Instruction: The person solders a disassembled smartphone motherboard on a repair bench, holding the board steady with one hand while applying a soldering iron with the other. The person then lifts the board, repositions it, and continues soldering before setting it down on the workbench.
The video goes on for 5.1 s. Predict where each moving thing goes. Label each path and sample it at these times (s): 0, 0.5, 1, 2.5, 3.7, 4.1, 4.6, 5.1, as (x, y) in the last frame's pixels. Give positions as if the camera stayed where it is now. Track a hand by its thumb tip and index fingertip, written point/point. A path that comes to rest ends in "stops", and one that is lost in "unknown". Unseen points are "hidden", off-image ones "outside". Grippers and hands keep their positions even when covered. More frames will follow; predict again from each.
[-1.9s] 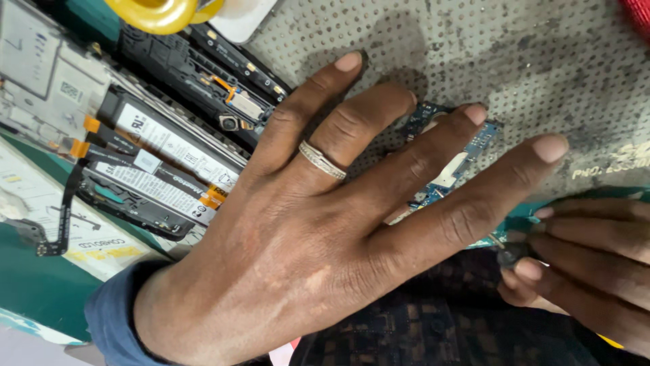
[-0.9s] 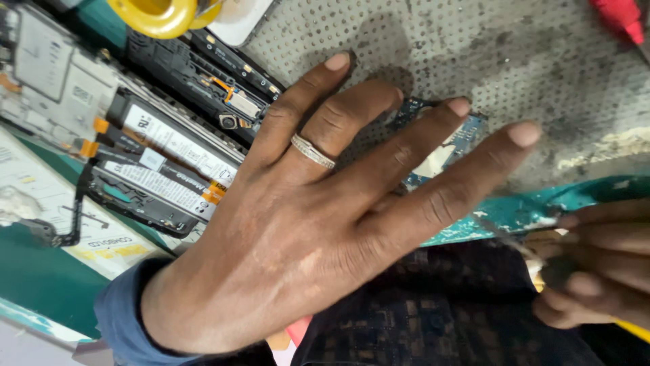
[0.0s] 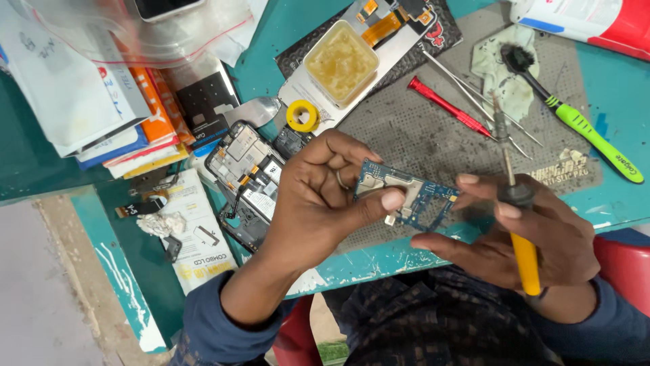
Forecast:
blue smartphone motherboard: (406, 196) (410, 193) (403, 194) (421, 203) (436, 183) stops
yellow-handled soldering iron: (515, 196) (518, 199) (505, 194) (532, 207) (561, 180) stops
left hand: (397, 199)/(376, 164) (398, 193)/(373, 165) (398, 199)/(367, 177) (403, 204)/(380, 182) (406, 213)/(409, 160) (408, 212)/(408, 162) (408, 213)/(414, 167) (402, 210)/(402, 172)
right hand: (462, 246)/(493, 201) (508, 218)/(473, 183) (441, 234)/(483, 197) (523, 228)/(492, 180) (553, 197)/(512, 170) (552, 200)/(527, 175) (552, 202)/(517, 173) (540, 203)/(504, 172)

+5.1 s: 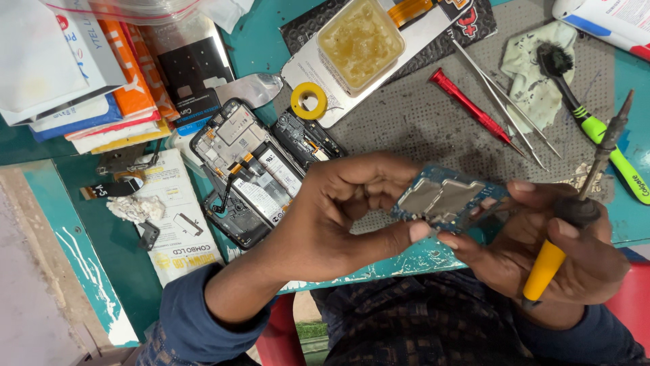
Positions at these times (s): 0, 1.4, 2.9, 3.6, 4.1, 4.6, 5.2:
blue smartphone motherboard: (449, 201) (405, 162) (411, 150) (406, 147) stops
yellow-handled soldering iron: (577, 211) (573, 213) (499, 248) (490, 241) stops
left hand: (416, 230)/(420, 189) (401, 182)/(395, 136) (398, 163)/(422, 109) (397, 163)/(426, 114) (385, 164)/(428, 118) stops
right hand: (555, 229)/(520, 191) (629, 238)/(585, 213) (492, 252)/(508, 249) (488, 251)/(494, 248) stops

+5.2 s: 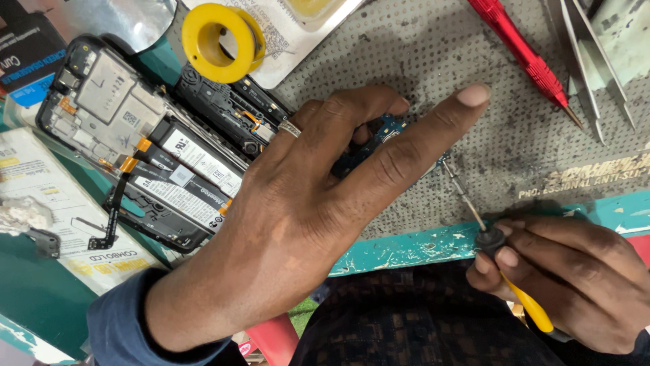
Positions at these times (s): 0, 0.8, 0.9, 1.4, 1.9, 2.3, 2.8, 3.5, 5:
blue smartphone motherboard: (391, 153) (393, 151) (394, 153) (418, 259) (429, 220) (435, 219) (446, 200) (454, 216) (405, 237)
yellow-handled soldering iron: (491, 240) (490, 240) (490, 241) outside (595, 221) (598, 214) (607, 197) (623, 222) (630, 299)
left hand: (368, 167)/(448, 119) (368, 172)/(440, 126) (375, 170)/(449, 118) (397, 254)/(371, 169) (390, 257)/(382, 215) (368, 249)/(389, 205) (368, 242)/(387, 199) (371, 233)/(391, 198) (348, 220)/(347, 136)
right hand: (490, 247)/(501, 251) (486, 243)/(498, 250) (492, 253)/(503, 257) (537, 294)/(614, 270) (470, 238)/(564, 242) (474, 228)/(575, 249) (492, 223)/(534, 182) (511, 224)/(573, 186) (492, 287)/(627, 299)

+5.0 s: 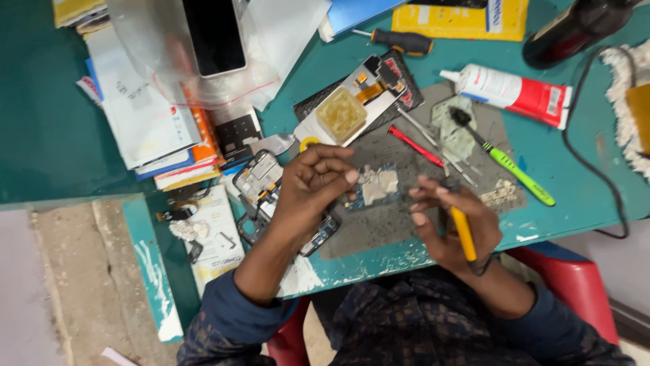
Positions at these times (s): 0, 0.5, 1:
blue smartphone motherboard: (373, 185) (387, 205) (419, 214)
yellow-handled soldering iron: (453, 198) (448, 211) (460, 237)
left hand: (353, 178)/(351, 154) (368, 202)/(365, 172) (366, 236)/(355, 204)
right hand: (417, 216)/(441, 189) (408, 219)/(434, 198) (444, 232)/(448, 234)

